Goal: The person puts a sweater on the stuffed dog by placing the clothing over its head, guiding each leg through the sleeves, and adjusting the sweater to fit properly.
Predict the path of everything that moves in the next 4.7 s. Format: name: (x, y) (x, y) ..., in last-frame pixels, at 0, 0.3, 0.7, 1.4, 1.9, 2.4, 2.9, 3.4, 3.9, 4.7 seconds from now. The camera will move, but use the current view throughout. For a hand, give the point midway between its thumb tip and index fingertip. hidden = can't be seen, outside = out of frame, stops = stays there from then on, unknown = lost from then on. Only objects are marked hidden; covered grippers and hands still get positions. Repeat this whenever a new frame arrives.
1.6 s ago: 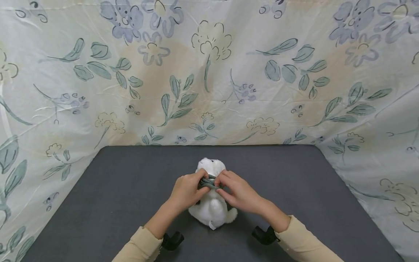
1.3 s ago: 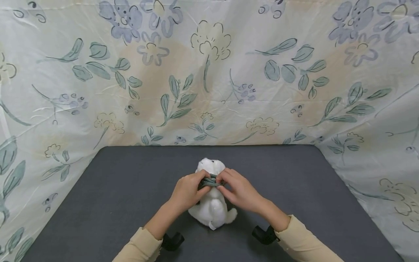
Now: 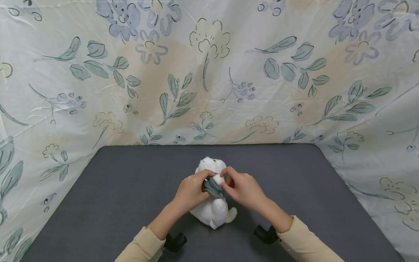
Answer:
left hand: (214, 184) (214, 184) (212, 184) (216, 183) (222, 184) (220, 186) (225, 185) (221, 185) (222, 185) (218, 184)

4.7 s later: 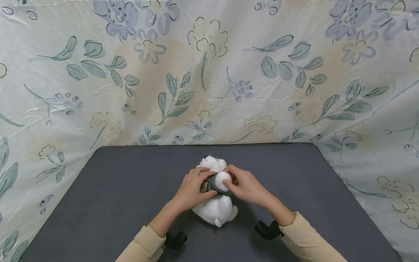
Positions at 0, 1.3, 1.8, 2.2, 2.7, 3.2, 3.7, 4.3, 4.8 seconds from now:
white stuffed dog: (215, 198) (212, 189) (217, 187) stops
green dog sweater: (212, 185) (221, 179) (222, 178) (218, 174) (214, 177) (216, 178) (220, 180) stops
left hand: (217, 183) (212, 177) (225, 180) (224, 182) (210, 182) (213, 184) (216, 182) stops
right hand: (224, 181) (234, 190) (236, 187) (227, 184) (227, 189) (226, 191) (221, 186) (224, 187) (220, 186)

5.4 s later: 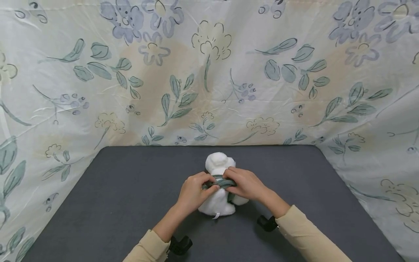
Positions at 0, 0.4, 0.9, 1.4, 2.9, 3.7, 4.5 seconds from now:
white stuffed dog: (220, 190) (219, 190) (218, 189) (216, 188) (215, 187) (214, 186) (208, 183)
green dog sweater: (223, 182) (221, 183) (221, 182) (222, 181) (218, 176) (219, 177) (210, 173)
left hand: (219, 187) (216, 185) (215, 178) (213, 176) (211, 173) (209, 172) (198, 171)
right hand: (226, 187) (224, 183) (225, 181) (223, 183) (214, 178) (217, 177) (230, 177)

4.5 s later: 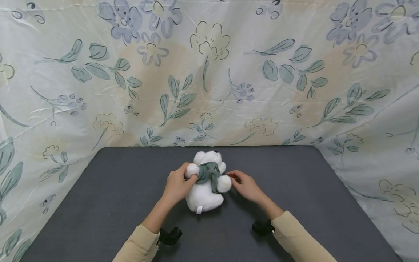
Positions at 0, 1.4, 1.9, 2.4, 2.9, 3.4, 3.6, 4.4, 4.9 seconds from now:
white stuffed dog: (207, 183) (223, 174) (217, 177) (212, 173) stops
green dog sweater: (209, 174) (214, 180) (217, 191) (216, 184) (219, 182) stops
left hand: (196, 171) (199, 160) (218, 162) (210, 157) (208, 156) (209, 157) (208, 158) stops
right hand: (228, 177) (226, 180) (221, 181) (222, 174) (226, 167) (235, 173) (238, 175) (236, 171) (238, 170)

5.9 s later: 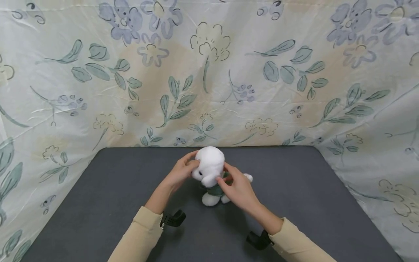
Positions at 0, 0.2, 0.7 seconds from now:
left hand: (202, 156) (205, 159) (209, 163)
right hand: (220, 171) (221, 169) (227, 160)

